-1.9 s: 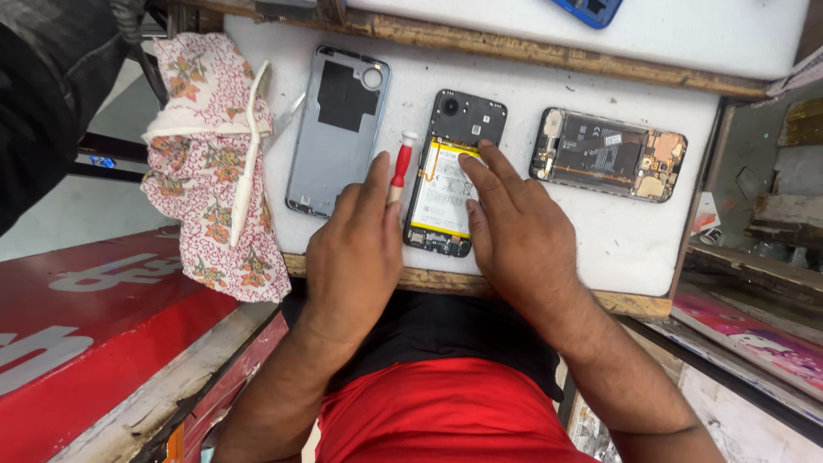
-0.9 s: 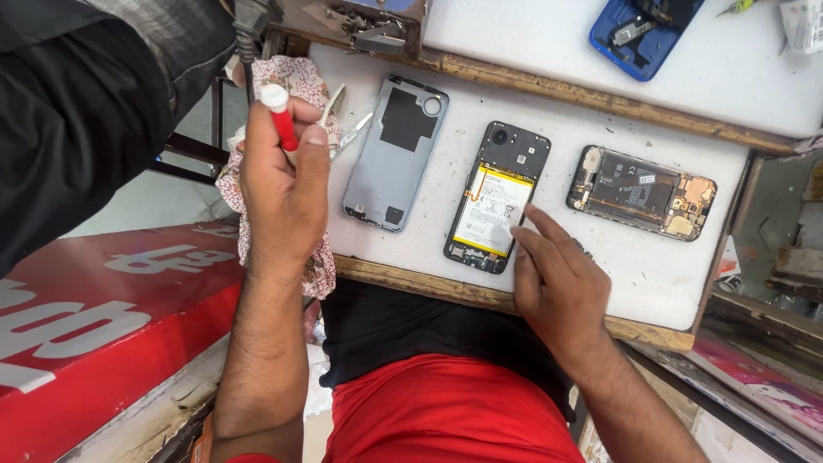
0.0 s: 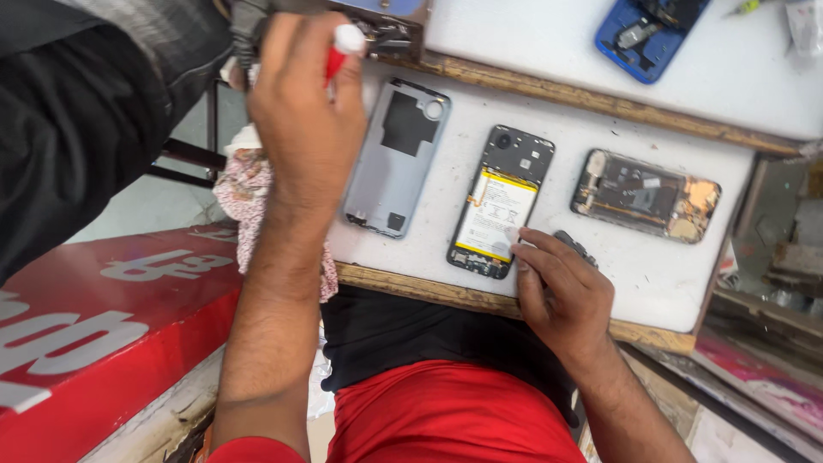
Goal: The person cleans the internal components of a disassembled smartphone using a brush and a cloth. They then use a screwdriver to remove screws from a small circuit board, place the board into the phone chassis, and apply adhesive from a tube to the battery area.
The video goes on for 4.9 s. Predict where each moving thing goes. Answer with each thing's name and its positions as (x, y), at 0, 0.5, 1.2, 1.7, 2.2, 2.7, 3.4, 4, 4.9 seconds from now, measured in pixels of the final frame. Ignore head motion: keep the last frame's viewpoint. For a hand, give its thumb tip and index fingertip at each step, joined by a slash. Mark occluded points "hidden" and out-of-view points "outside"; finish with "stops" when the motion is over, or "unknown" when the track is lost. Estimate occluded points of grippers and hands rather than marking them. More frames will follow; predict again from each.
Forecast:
red screwdriver with white cap: (333, 67) (314, 70) (292, 79) (286, 84) (312, 87) (320, 90) (319, 72) (298, 87) (341, 86)
left hand: (364, 45)/(349, 22) (352, 36)/(347, 27) (333, 24)/(326, 25) (322, 36)/(316, 23) (354, 61)/(337, 46) (358, 60)/(342, 56) (345, 45)/(347, 51) (344, 57)/(341, 51) (356, 56)/(341, 35)
right hand: (528, 258)/(521, 248) (529, 262)/(524, 250) (527, 263)/(521, 252) (527, 262)/(521, 250) (497, 254)/(503, 218) stops

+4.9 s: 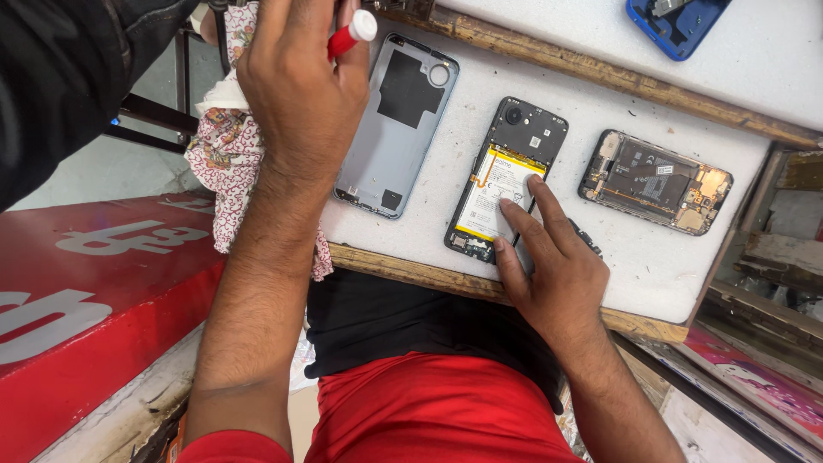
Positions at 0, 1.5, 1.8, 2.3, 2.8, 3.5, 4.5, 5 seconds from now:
red screwdriver with white cap: (337, 46) (326, 48) (313, 48) (437, 198) (401, 180) (424, 186) (483, 214) (360, 162)
left hand: (355, 11)/outside (351, 12)/outside outside/(333, 3) (435, 196)/(439, 173) (423, 187)/(389, 144) (443, 187)/(407, 142) (503, 219)/(461, 156) (388, 168)/(294, 116)
right hand: (502, 239)/(509, 205) (503, 242)/(512, 209) (502, 240)/(511, 209) (500, 245)/(507, 210) (501, 245)/(509, 213) (515, 248)/(518, 224) (516, 258)/(528, 244) (519, 256)/(527, 256)

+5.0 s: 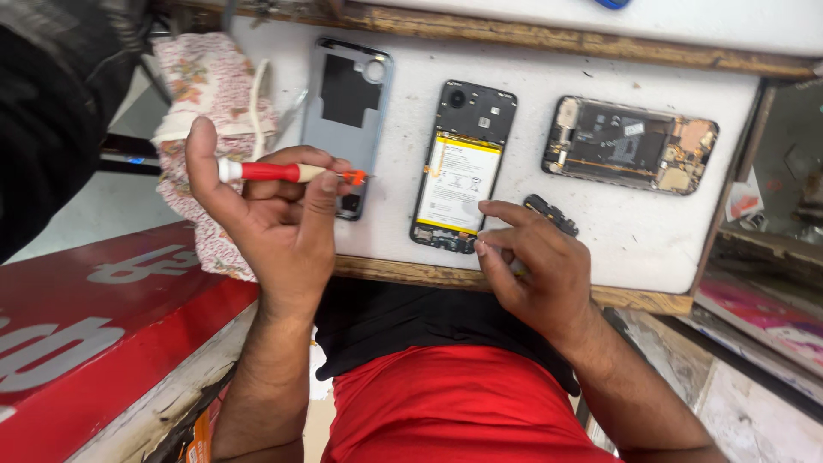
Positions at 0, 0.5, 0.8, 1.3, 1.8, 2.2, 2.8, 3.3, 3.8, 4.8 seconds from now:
red screwdriver with white cap: (296, 172) (269, 191) (249, 186) (275, 195) (205, 204) (208, 238) (377, 251) (446, 257) (458, 265) (472, 132)
left hand: (327, 173)/(219, 138) (304, 183)/(200, 160) (285, 176)/(185, 164) (315, 191)/(211, 164) (248, 191)/(123, 181) (246, 225)/(118, 223) (415, 264)/(325, 228) (481, 271)/(431, 239) (494, 282)/(446, 250) (491, 143)/(479, 92)
right hand: (482, 243)/(489, 242) (353, 243)/(362, 240) (356, 235)/(364, 227) (338, 200)/(336, 188) (355, 196)/(348, 181) (502, 235)/(512, 234) (487, 253)/(497, 248) (488, 257)/(498, 246) (487, 254)/(498, 246) (493, 243)/(494, 233)

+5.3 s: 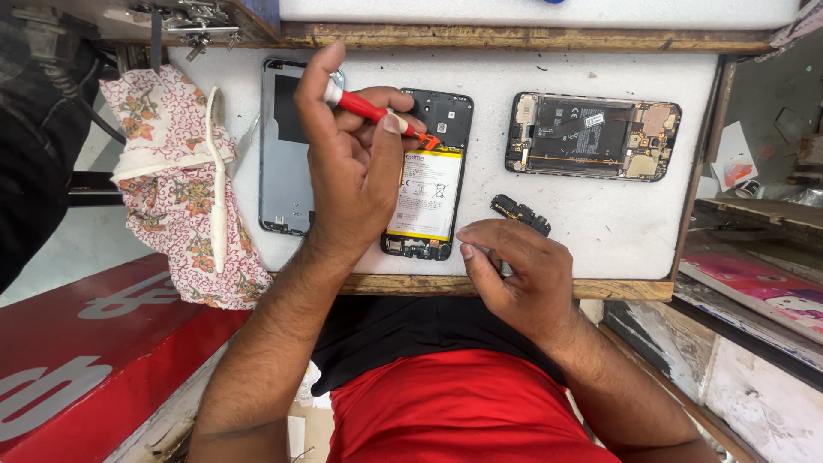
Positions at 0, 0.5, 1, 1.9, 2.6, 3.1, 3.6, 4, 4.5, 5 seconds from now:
red screwdriver with white cap: (383, 117) (384, 112) (382, 112) (381, 113) (383, 114) (385, 114) (383, 114) (384, 113) (420, 140) hidden
left hand: (389, 119)/(341, 61) (390, 115)/(346, 59) (388, 115)/(342, 61) (391, 110)/(336, 63) (392, 110)/(343, 64) (395, 110)/(344, 65) (396, 109)/(346, 63) (396, 109)/(345, 61) (439, 140)/(415, 102) (456, 149)/(491, 135)

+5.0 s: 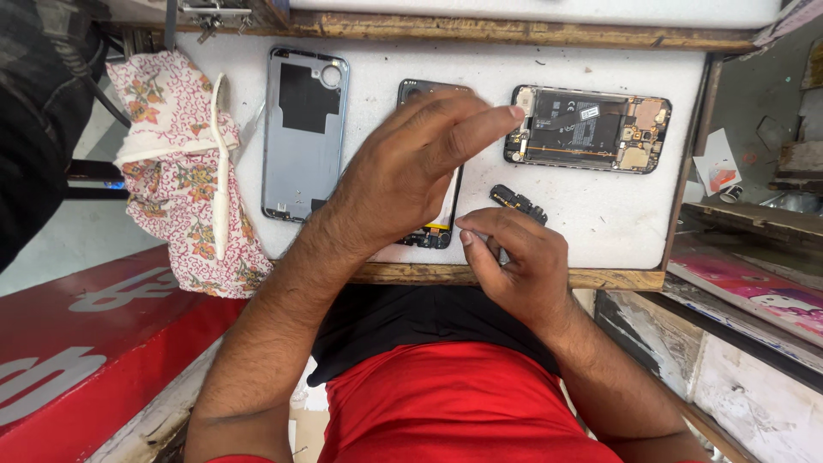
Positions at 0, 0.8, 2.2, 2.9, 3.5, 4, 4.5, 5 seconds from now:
left hand: (462, 136)/(501, 119) (472, 144)/(493, 107) (482, 99)/(489, 71) (464, 120)/(515, 52) (454, 122)/(503, 53) (453, 124)/(505, 55) (464, 128)/(502, 79) (453, 127)/(479, 72)
right hand: (468, 235)/(463, 223) (466, 234)/(462, 222) (464, 232)/(460, 221) (470, 241)/(465, 230) (473, 249)/(468, 243) (481, 249)/(475, 240) (472, 241)/(466, 228) (477, 227)/(473, 214)

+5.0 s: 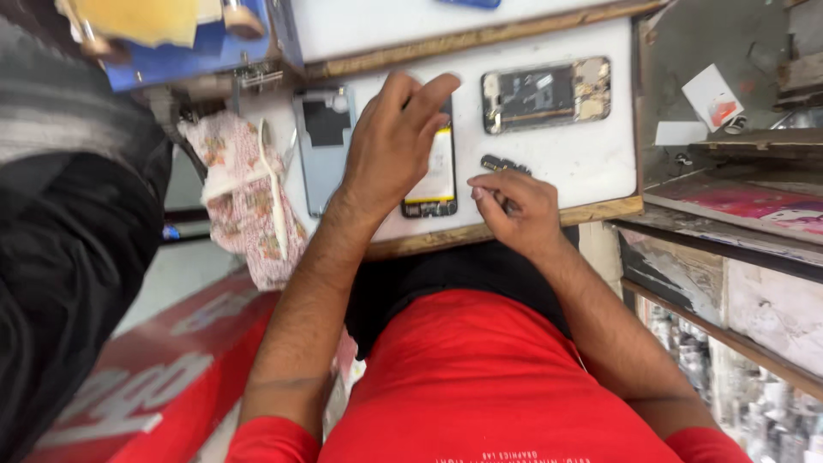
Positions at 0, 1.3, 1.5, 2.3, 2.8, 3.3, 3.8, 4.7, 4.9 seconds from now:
red screwdriver with white cap: hidden (379, 111) (354, 165) (373, 162) (359, 147) (361, 147) (379, 160) (379, 163) (371, 146)
left hand: (443, 119)/(451, 78) (394, 114)/(350, 54) (356, 178)/(351, 128) (375, 167)/(374, 133) (370, 146)/(329, 108) (373, 155)/(364, 122) (400, 171)/(387, 148) (391, 187)/(382, 144) (383, 175)/(373, 137)
right hand: (478, 191)/(473, 182) (479, 184)/(473, 174) (466, 176)/(453, 147) (437, 157)/(430, 123) (439, 161)/(432, 125) (445, 186)/(439, 141) (449, 205)/(443, 159) (452, 214)/(446, 168) (459, 212)/(450, 168)

